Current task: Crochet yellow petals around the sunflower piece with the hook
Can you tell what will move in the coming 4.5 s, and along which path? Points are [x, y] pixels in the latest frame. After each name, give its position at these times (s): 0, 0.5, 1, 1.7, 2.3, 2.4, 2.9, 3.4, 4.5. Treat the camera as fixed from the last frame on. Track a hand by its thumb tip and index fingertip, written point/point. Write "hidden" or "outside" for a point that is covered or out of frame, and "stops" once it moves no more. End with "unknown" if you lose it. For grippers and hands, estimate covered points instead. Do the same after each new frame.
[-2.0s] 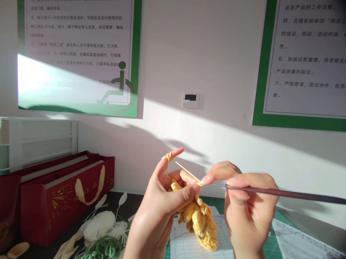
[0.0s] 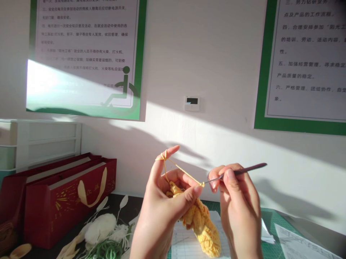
crochet hook with dark brown handle: [235, 173] [215, 175] [222, 229] [226, 176] [233, 173] [234, 173] [253, 180] [270, 208] [262, 222]
yellow crocheted sunflower piece: [192, 212] [193, 206] [194, 213] [195, 232] [193, 213] [194, 213] [194, 213] [195, 213] [197, 213]
left hand: [207, 184]/[176, 149] [204, 179]/[176, 149] [204, 186]/[181, 156] [205, 205]/[195, 160] [208, 186]/[192, 160] [208, 186]/[192, 161] [208, 186]/[192, 164] stops
right hand: [227, 172]/[222, 182] [209, 171]/[207, 181] [202, 191]/[197, 193] [226, 173]/[219, 186] [223, 176]/[219, 178] [225, 175]/[221, 177] [234, 181]/[230, 182] [230, 194]/[231, 194] [224, 196]/[222, 202]

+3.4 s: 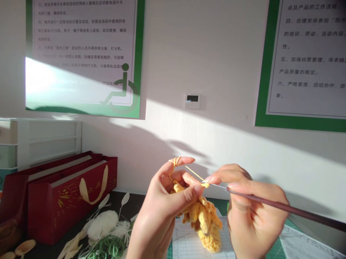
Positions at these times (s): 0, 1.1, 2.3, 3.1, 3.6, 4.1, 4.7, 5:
crochet hook with dark brown handle: [273, 204] [265, 218] [213, 170] [225, 225] [227, 172] [229, 171] [245, 172] [260, 182]
yellow crocheted sunflower piece: [197, 209] [199, 209] [195, 200] [195, 207] [196, 217] [198, 204] stops
left hand: [210, 184]/[194, 161] [209, 186]/[192, 161] [205, 179]/[188, 155] [208, 182]/[191, 158] [207, 191]/[198, 171] [208, 184]/[197, 166] [204, 183]/[196, 171] [205, 182]/[197, 171]
right hand: [232, 191]/[233, 190] [226, 192]/[224, 198] [211, 165]/[207, 181] [203, 190]/[200, 192] [226, 169]/[221, 181] [213, 174]/[214, 176] [227, 175]/[228, 175] [229, 181]/[232, 183]

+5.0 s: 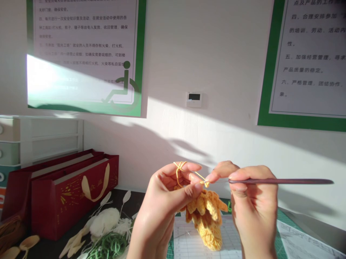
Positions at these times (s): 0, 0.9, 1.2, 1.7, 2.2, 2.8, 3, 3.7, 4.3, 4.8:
crochet hook with dark brown handle: [266, 181] [268, 219] [251, 221] [243, 199] [270, 190] [220, 170] [221, 172] [249, 195] [227, 170] [232, 168]
left hand: [209, 181]/[200, 170] [206, 180]/[197, 167] [210, 183]/[198, 167] [208, 179]/[193, 160] [207, 176]/[195, 162] [210, 179]/[198, 165] [210, 179]/[196, 166] [206, 188]/[190, 184] [210, 189]/[182, 186] [210, 182]/[195, 162]
right hand: [234, 180]/[237, 182] [225, 192]/[226, 197] [221, 194]/[219, 199] [210, 182]/[219, 187] [227, 181]/[228, 180] [212, 168]/[212, 176] [212, 169]/[213, 178] [214, 187]/[216, 188] [220, 170]/[217, 179] [220, 168]/[218, 171]

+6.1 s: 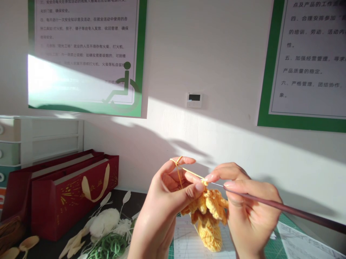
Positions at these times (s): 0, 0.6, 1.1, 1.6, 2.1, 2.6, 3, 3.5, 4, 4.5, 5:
crochet hook with dark brown handle: [273, 204] [256, 206] [218, 168] [227, 169] [236, 218] [248, 175] [230, 173] [235, 170] [248, 173] [270, 198] [264, 215]
yellow crocheted sunflower piece: [205, 204] [199, 197] [201, 198] [201, 199] [201, 201] [207, 208] [203, 205] [204, 201] [204, 203] [203, 202] [201, 201]
left hand: [210, 184]/[193, 162] [207, 175]/[179, 149] [209, 180]/[194, 159] [207, 175]/[190, 155] [212, 181]/[192, 159] [216, 196]/[198, 162] [214, 188]/[197, 166] [210, 183]/[199, 170] [212, 186]/[202, 170] [210, 185]/[200, 169] [205, 180]/[203, 164]
right hand: [229, 189]/[229, 191] [213, 186]/[214, 185] [216, 164]/[213, 172] [216, 165]/[213, 175] [210, 184]/[209, 187] [235, 176]/[232, 181] [215, 171]/[215, 177] [223, 170]/[220, 172] [233, 175]/[231, 177] [227, 188]/[227, 190] [216, 191]/[218, 189]

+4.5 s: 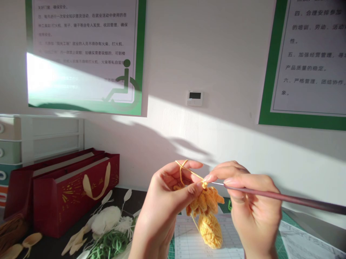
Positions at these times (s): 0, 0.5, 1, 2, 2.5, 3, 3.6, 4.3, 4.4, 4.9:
crochet hook with dark brown handle: [273, 196] [267, 213] [255, 212] [274, 202] [280, 189] [227, 168] [257, 207] [233, 169] [231, 172] [240, 170]
yellow crocheted sunflower piece: [204, 200] [202, 199] [202, 201] [206, 200] [206, 200] [205, 200] [202, 199] [209, 207] [206, 201] [206, 192]
left hand: [212, 183]/[201, 167] [206, 177]/[204, 162] [208, 179]/[203, 160] [215, 182]/[195, 149] [216, 183]/[199, 155] [213, 180]/[204, 168] [214, 180]/[200, 157] [219, 188]/[203, 157] [217, 183]/[199, 156] [226, 198]/[202, 152]
right hand: [228, 186]/[229, 188] [217, 189]/[219, 187] [214, 190]/[217, 189] [222, 185]/[225, 182] [238, 180]/[237, 183] [220, 162]/[218, 171] [213, 182]/[214, 182] [229, 167]/[225, 178] [218, 171]/[218, 177] [225, 169]/[224, 172]

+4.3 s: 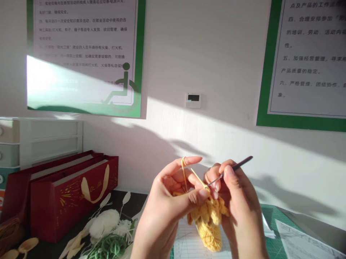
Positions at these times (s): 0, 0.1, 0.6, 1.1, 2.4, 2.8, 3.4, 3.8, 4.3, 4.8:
crochet hook with dark brown handle: [230, 171] [228, 173] [237, 172] [245, 168] [279, 195] [278, 208] [236, 220] [235, 220] [251, 219] [269, 201]
yellow crocheted sunflower piece: [206, 209] [203, 202] [204, 194] [203, 200] [204, 209] [204, 207] [196, 200] [194, 201] [196, 202] [193, 193]
left hand: [215, 190]/[200, 159] [213, 185]/[197, 158] [223, 199]/[199, 154] [217, 192]/[202, 163] [209, 188]/[205, 170] [208, 186]/[202, 169] [207, 182]/[194, 156] [211, 188]/[193, 152] [214, 189]/[193, 155] [207, 177]/[185, 151]
right hand: [226, 169]/[222, 180] [215, 173]/[215, 179] [222, 171]/[221, 174] [232, 172]/[230, 174] [241, 196]/[242, 192] [234, 196]/[234, 196] [211, 190]/[212, 192] [209, 190]/[207, 193] [210, 191]/[213, 190] [226, 187]/[227, 186]

